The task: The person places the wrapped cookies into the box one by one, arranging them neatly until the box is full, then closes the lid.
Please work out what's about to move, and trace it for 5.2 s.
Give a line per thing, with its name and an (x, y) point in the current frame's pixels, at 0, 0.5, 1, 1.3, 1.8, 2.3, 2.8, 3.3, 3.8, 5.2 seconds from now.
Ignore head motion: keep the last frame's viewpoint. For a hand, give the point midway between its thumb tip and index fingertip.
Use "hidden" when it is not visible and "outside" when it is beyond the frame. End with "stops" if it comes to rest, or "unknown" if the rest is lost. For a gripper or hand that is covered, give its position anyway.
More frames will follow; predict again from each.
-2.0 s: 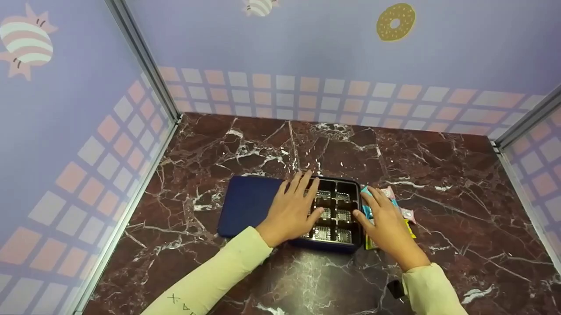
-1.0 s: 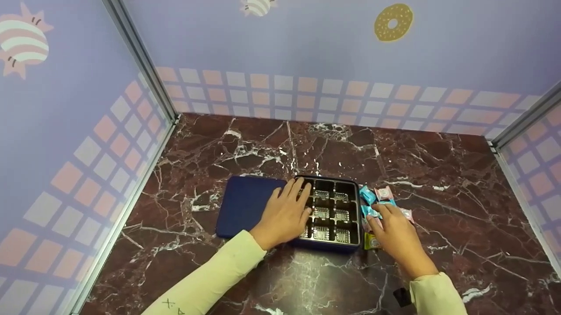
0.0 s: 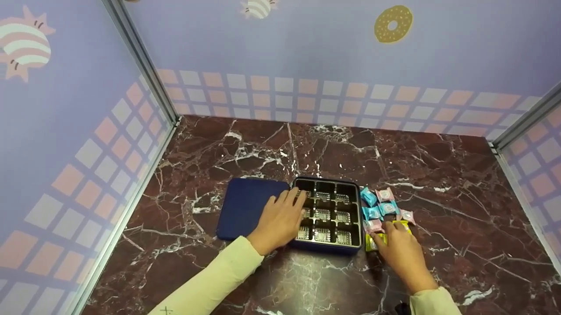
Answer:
yellow wrapped cookie: (374, 242) (374, 242) (374, 242) (374, 242) (374, 242) (372, 242) (372, 244) (371, 243) (371, 241) (371, 228)
left hand: (301, 197) (294, 197) (287, 199) (288, 205) (290, 206) (289, 205) (289, 202) (287, 204) stops
right hand: (375, 228) (377, 230) (376, 234) (375, 236) (372, 237) (370, 234) (368, 239) (369, 239) (370, 237) (366, 226)

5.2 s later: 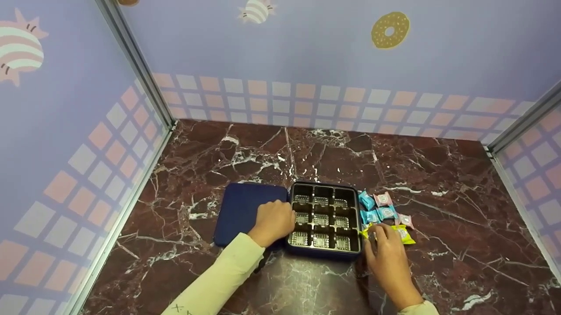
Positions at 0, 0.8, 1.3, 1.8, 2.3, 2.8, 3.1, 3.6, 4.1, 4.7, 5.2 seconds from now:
yellow wrapped cookie: (370, 234) (357, 232) (346, 235) stops
right hand: (365, 231) (351, 231) (342, 231) (337, 233) (337, 234) (337, 234) (336, 234) (339, 234) stops

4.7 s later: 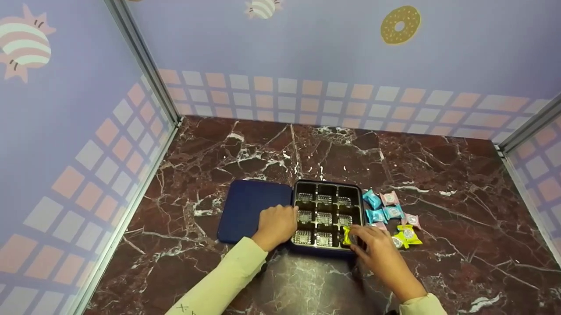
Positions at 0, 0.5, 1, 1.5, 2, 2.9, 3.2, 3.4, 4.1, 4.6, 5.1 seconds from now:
right hand: (347, 236) (345, 236) (344, 236) (346, 235) (349, 233) (363, 230) (368, 229) (374, 228) (386, 232) (386, 235) (383, 237)

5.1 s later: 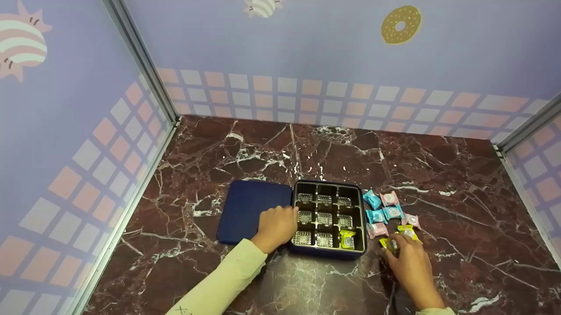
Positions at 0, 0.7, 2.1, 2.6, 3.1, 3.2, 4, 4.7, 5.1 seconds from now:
yellow wrapped cookie: (391, 244) (388, 248) (388, 247) (388, 244) (387, 241) (386, 241) (384, 236) (380, 232) (378, 230)
right hand: (383, 237) (381, 238) (382, 241) (383, 238) (384, 236) (383, 236) (381, 232) (378, 229) (376, 227)

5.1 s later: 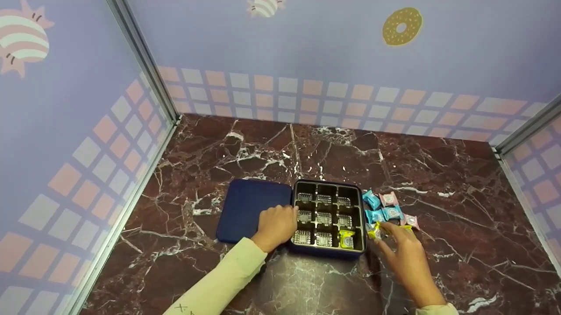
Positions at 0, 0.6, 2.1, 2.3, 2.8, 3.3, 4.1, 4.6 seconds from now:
yellow wrapped cookie: (378, 230) (375, 229) (368, 224) (367, 224) (365, 222) (362, 221) (358, 220) (355, 218)
right hand: (375, 227) (373, 226) (365, 220) (364, 219) (363, 218) (359, 216) (353, 214) (351, 213)

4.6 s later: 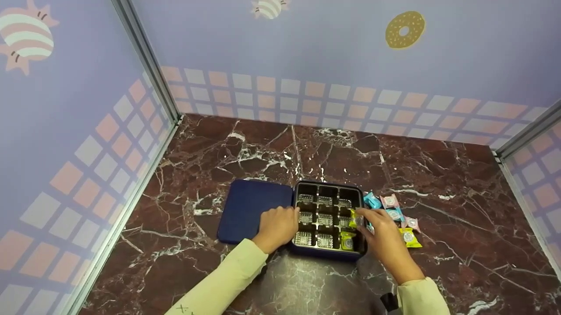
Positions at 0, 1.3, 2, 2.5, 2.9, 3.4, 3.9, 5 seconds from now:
right hand: (353, 215) (346, 213) (344, 213) (343, 214) (345, 215) (350, 215) (354, 214) (367, 217)

